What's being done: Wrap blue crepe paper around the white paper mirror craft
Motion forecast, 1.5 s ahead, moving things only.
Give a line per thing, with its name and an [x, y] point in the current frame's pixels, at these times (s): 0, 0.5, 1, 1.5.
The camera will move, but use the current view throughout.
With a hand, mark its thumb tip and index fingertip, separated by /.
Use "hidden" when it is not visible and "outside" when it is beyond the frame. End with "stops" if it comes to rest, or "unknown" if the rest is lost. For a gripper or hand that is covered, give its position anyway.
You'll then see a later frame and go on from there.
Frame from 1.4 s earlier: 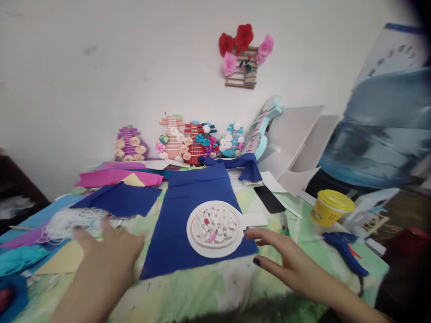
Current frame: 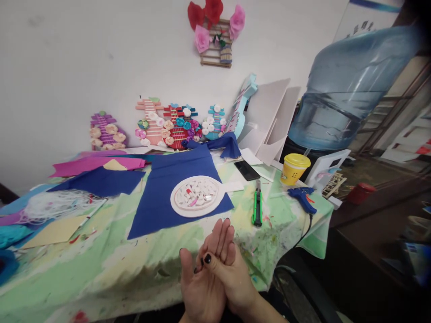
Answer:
left hand: [188, 241]/[218, 221] [183, 254]/[214, 236] [195, 252]/[221, 236] [150, 270]/[189, 227]
right hand: [205, 255]/[203, 254] [195, 264]/[196, 271] [203, 262]/[204, 264] [214, 259]/[213, 255]

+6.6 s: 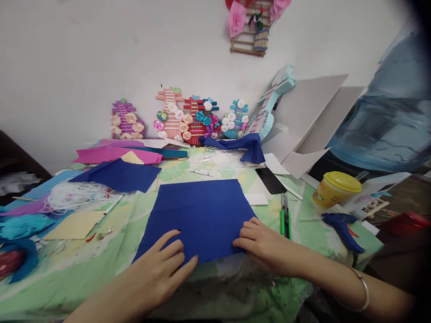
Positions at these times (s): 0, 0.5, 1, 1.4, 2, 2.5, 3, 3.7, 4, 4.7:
large blue crepe paper sheet: [199, 215] [198, 220] [208, 226] [205, 233] [206, 229] [203, 218] [199, 220] [199, 210] stops
white paper mirror craft: [257, 199] [257, 199] [257, 199] [257, 199] [257, 199] [257, 199] [252, 197] [250, 190] stops
left hand: [183, 263]/[202, 260] [180, 274]/[204, 264] [212, 213]/[215, 196] [218, 226]/[214, 198] [221, 224]/[217, 196] [179, 185]/[178, 178] [168, 185]/[166, 186] [172, 175]/[172, 171] [208, 197]/[205, 182] [217, 217]/[212, 191]
right hand: [249, 249]/[234, 248] [249, 262]/[231, 259] [225, 206]/[218, 195] [210, 217]/[215, 193] [215, 216]/[222, 191] [242, 182]/[243, 181] [257, 206]/[246, 193] [240, 185]/[235, 175] [205, 193]/[209, 179] [210, 207]/[217, 186]

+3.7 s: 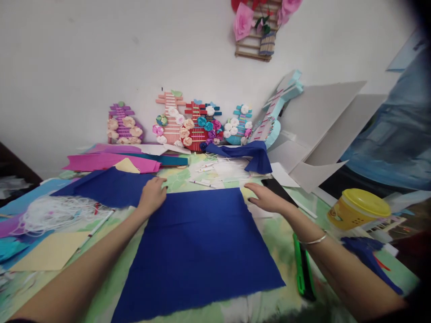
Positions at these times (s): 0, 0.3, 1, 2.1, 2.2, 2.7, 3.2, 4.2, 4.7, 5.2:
left hand: [170, 187]/[170, 182] [211, 214]/[207, 196] [220, 241]/[215, 208] [211, 295]/[221, 249] [211, 297]/[222, 253] outside/[233, 280] [199, 216]/[195, 213] [208, 215]/[225, 211] [197, 204]/[225, 212] [201, 209]/[226, 209]
right hand: [247, 201]/[240, 189] [208, 211]/[212, 193] [213, 229]/[220, 201] [231, 269]/[241, 226] [234, 266]/[243, 225] [248, 219]/[244, 205] [257, 211]/[248, 204] [226, 214]/[227, 220] [232, 214]/[232, 217] [226, 214]/[226, 217]

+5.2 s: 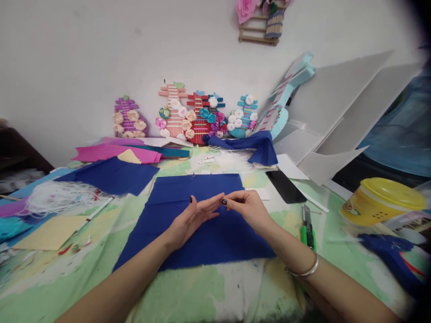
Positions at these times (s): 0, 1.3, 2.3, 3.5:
left hand: [194, 194]/[223, 196] [179, 182]/[215, 192] [177, 188]/[219, 193] [202, 201]/[219, 194]
right hand: [223, 201]/[222, 205] [231, 200]/[229, 202] [226, 211]/[225, 212] [227, 212]/[225, 217]

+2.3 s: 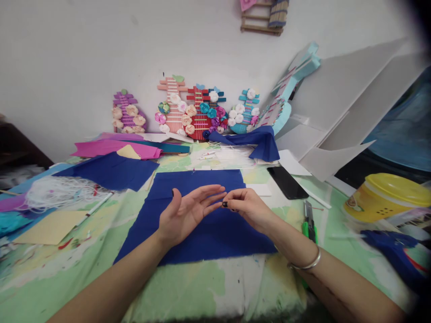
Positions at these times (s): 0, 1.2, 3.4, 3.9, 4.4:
large blue crepe paper sheet: [202, 223] [202, 223] [202, 223] [202, 223] [180, 215]
left hand: [177, 183]/[220, 188] [203, 196]/[219, 189] [142, 190]/[140, 189] [136, 188]/[134, 188] [123, 180]/[124, 184]

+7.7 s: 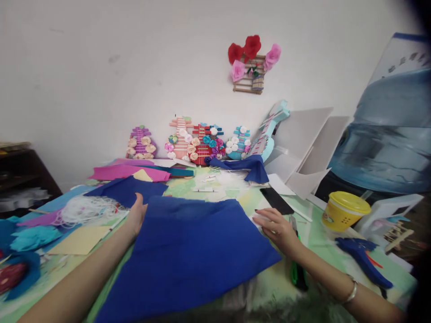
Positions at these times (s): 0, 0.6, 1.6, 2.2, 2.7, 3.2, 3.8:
large blue crepe paper sheet: [192, 248] [200, 256] [203, 254] [201, 254] [192, 197] [218, 201] [186, 221]
white paper mirror craft: [257, 221] hidden hidden hidden hidden [203, 217] [207, 238]
left hand: [166, 201]/[167, 209] [202, 214]/[203, 210] [205, 210]/[199, 205] [204, 207]/[199, 203] [207, 154]/[201, 153] [210, 196]/[213, 198] [208, 205]/[204, 203]
right hand: [262, 224]/[252, 220] [236, 219]/[224, 217] [215, 224]/[209, 215] [215, 222]/[210, 213] [217, 180]/[213, 174] [218, 220]/[214, 222] [237, 244]/[229, 233]

